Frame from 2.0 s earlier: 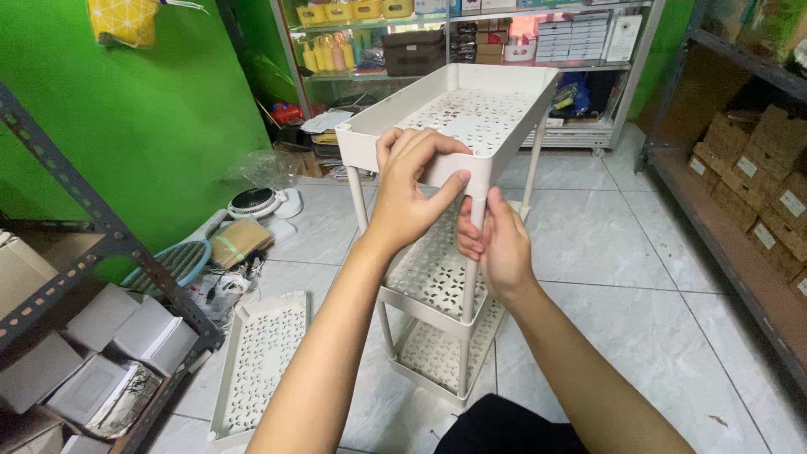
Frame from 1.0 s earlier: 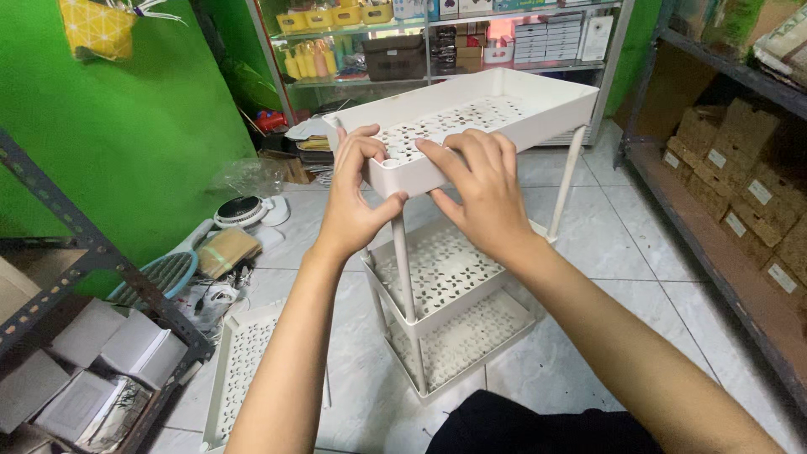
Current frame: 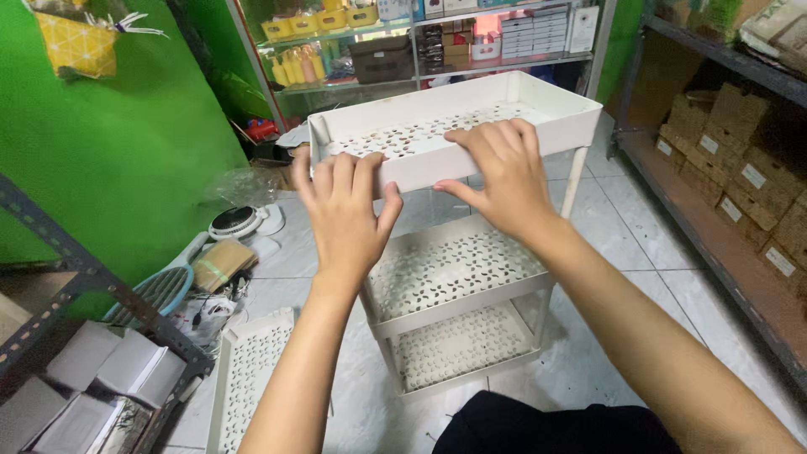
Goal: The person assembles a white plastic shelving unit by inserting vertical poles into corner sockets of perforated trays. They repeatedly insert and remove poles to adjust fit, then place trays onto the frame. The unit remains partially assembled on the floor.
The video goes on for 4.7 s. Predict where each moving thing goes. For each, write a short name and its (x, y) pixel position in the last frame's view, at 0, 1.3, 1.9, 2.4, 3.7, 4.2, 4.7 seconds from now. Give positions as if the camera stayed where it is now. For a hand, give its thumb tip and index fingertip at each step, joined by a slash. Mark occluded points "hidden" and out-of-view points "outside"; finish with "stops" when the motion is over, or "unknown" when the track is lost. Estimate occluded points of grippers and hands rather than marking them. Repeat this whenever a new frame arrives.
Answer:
white perforated plastic tray: (454, 132) (418, 139) (405, 128) (388, 129) (401, 126) stops
white plastic shelving frame: (456, 280) (442, 280) (425, 281) (410, 280) stops
left hand: (391, 185)/(377, 158) (421, 169)/(422, 155) (420, 171)/(413, 169) (408, 170)/(399, 171) (405, 179)/(384, 166) stops
right hand: (435, 188)/(451, 135) (450, 184)/(453, 151) (422, 183)/(446, 177) (418, 217)/(439, 162) (418, 186)/(396, 210) (429, 184)/(403, 208) (417, 197)/(397, 209)

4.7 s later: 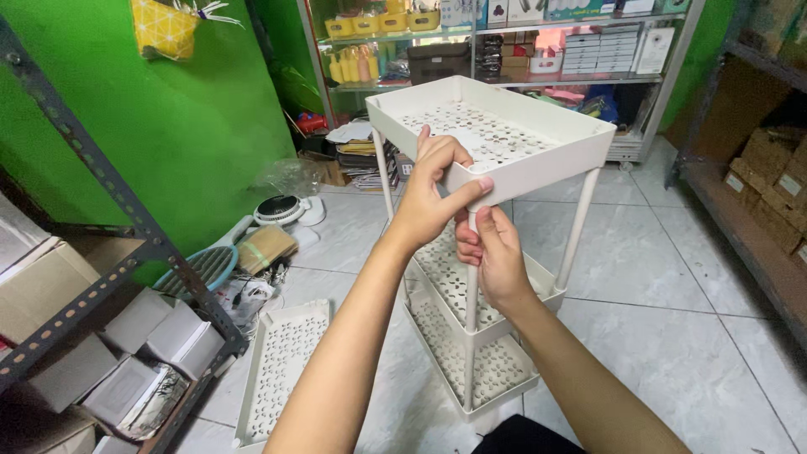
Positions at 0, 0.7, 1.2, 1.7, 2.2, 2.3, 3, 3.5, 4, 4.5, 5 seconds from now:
left hand: (485, 187)/(461, 171) (474, 188)/(453, 177) (478, 187)/(453, 177) (480, 188)/(456, 178) (480, 189)/(456, 177) (481, 187)/(457, 172) (482, 185)/(459, 163) (497, 210)/(465, 161) (457, 195)/(449, 156) (445, 185)/(440, 165) (487, 175)/(483, 166)
right hand: (487, 207)/(463, 217) (485, 210)/(459, 227) (486, 210)/(461, 224) (489, 210)/(457, 223) (490, 208)/(454, 227) (493, 208)/(461, 234) (479, 220)/(477, 213) (513, 200)/(525, 149) (474, 205)/(481, 150) (523, 197)/(543, 157) (491, 195)/(510, 167)

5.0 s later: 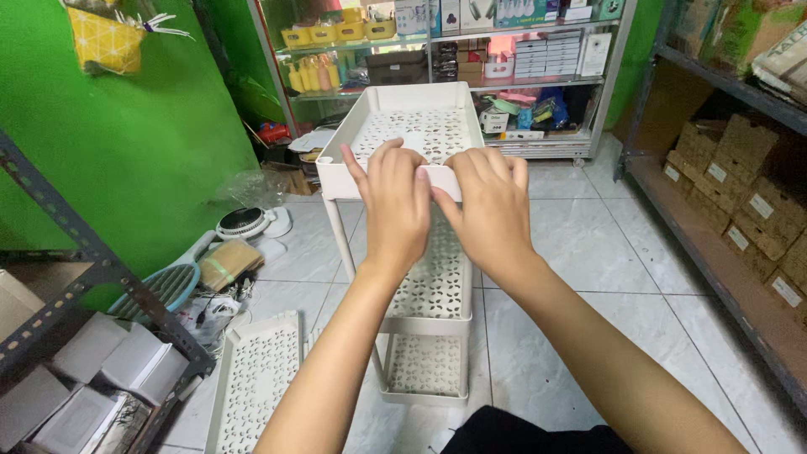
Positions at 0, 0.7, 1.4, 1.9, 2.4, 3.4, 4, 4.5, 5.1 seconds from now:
white perforated plastic tray: (411, 139) (411, 139) (442, 137) (437, 137) (441, 139) (458, 138) (464, 142) (450, 148) (441, 147)
white plastic shelving frame: (426, 277) (419, 275) (439, 269) (436, 271) (440, 272) (453, 279) (459, 281) (464, 285) (461, 287)
white plastic pole: hidden hidden (528, 180) (528, 180) (528, 180) (565, 202) (574, 206) (581, 210) (554, 277)
left hand: (426, 176)/(423, 168) (407, 185)/(403, 185) (398, 181)/(392, 183) (401, 184)/(393, 183) (406, 177)/(393, 171) (390, 187)/(378, 164) (418, 193)/(417, 150) (451, 188)/(464, 143) (444, 191)/(449, 143)
right hand: (433, 195)/(447, 168) (434, 206)/(442, 171) (415, 224)/(406, 214) (428, 208)/(399, 222) (430, 202)/(402, 215) (436, 193)/(444, 142) (493, 183)/(504, 133) (475, 194)/(493, 141) (499, 183)/(535, 153)

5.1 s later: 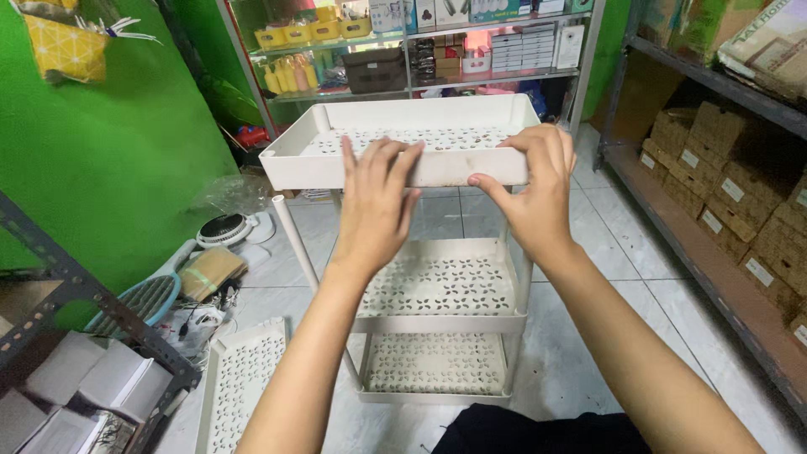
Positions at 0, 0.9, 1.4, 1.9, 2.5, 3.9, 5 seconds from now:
white perforated plastic tray: (410, 145) (409, 148) (420, 148) (408, 121) (398, 113) (112, 189) (224, 380)
white plastic shelving frame: (435, 288) (417, 291) (415, 295) stops
white plastic pole: (525, 275) (501, 256) (499, 261) (498, 276) stops
left hand: (416, 190)/(416, 142) (459, 204)/(448, 160) (447, 210)/(443, 168) (426, 204)/(436, 170) (358, 216)/(363, 188) (171, 378)/(112, 379) outside/(233, 453)
right hand: (470, 180)/(504, 149) (493, 191)/(507, 182) (524, 179)/(485, 194) (521, 158)/(526, 118) (409, 262)/(420, 217) (232, 340)/(224, 334) (251, 453)/(239, 449)

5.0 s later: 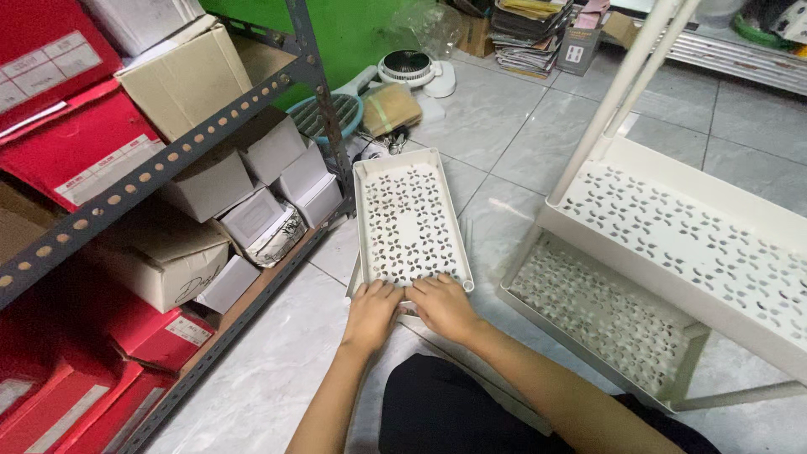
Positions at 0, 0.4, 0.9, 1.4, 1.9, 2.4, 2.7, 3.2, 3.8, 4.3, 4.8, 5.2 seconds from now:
white perforated plastic tray: (410, 224) (410, 238) (416, 235) (436, 246) stops
white plastic shelving frame: (675, 246) (675, 246) (675, 246) (675, 246) (675, 246) (668, 224) (664, 220) (661, 214) (672, 222) (676, 210) (652, 202) (654, 200)
left hand: (404, 309)/(403, 297) (401, 316)/(400, 304) (433, 289)/(426, 272) (643, 262)/(644, 235) outside outside/(774, 307) (799, 284)/(766, 295) (796, 281)/(764, 291) (784, 279)/(758, 291) (756, 266)/(738, 272) (751, 259)/(730, 267) (750, 260)/(730, 266)
right hand: (420, 306)/(413, 297) (415, 313)/(409, 302) (450, 284)/(466, 249) (653, 275)/(730, 228) outside outside outside outside outside outside outside outside

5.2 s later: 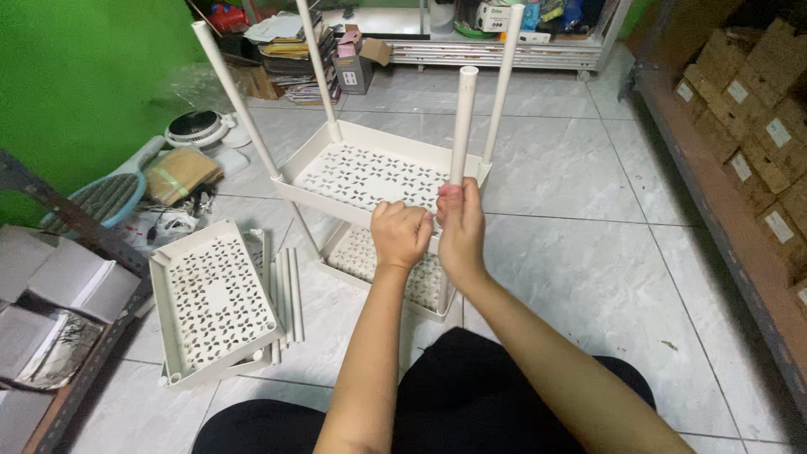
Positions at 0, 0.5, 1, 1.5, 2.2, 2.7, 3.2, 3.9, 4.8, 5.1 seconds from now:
right hand: (454, 187)/(442, 197) (474, 164)/(453, 200) (469, 165)/(458, 207) (460, 193)/(446, 205) (448, 207)/(460, 200) (450, 190)/(447, 201) (447, 201)/(455, 204) (470, 180)/(448, 209) (461, 168)/(461, 213) (459, 160)/(458, 205)

